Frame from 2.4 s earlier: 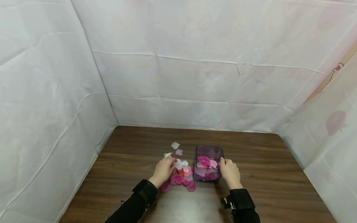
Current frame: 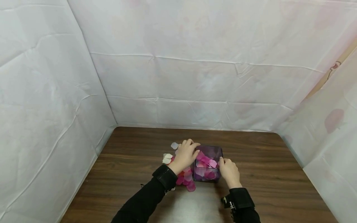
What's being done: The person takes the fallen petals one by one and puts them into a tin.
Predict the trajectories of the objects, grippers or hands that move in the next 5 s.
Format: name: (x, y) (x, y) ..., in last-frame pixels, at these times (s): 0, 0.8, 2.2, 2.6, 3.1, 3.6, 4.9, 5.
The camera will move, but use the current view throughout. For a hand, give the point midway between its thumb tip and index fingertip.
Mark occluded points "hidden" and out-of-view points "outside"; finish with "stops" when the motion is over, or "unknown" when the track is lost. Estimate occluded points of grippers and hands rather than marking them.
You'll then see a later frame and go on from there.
magenta petal: hidden (165, 186) (188, 150) (203, 155) hidden hidden hidden hidden
pale pink petal: (173, 189) (173, 189) (173, 189) (173, 189) (173, 189) (173, 189) (180, 151) (187, 147)
left hand: (199, 149) (170, 187) (192, 150) (205, 156) (208, 159) (182, 170) (184, 150) (190, 146)

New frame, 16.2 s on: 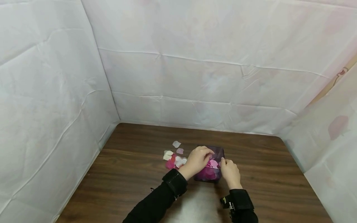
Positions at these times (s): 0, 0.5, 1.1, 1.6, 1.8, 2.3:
magenta petal: hidden hidden (172, 174) (180, 160) (194, 150) (208, 159)
left hand: (212, 156) (198, 154) (172, 175) (180, 164) (195, 152) (209, 159)

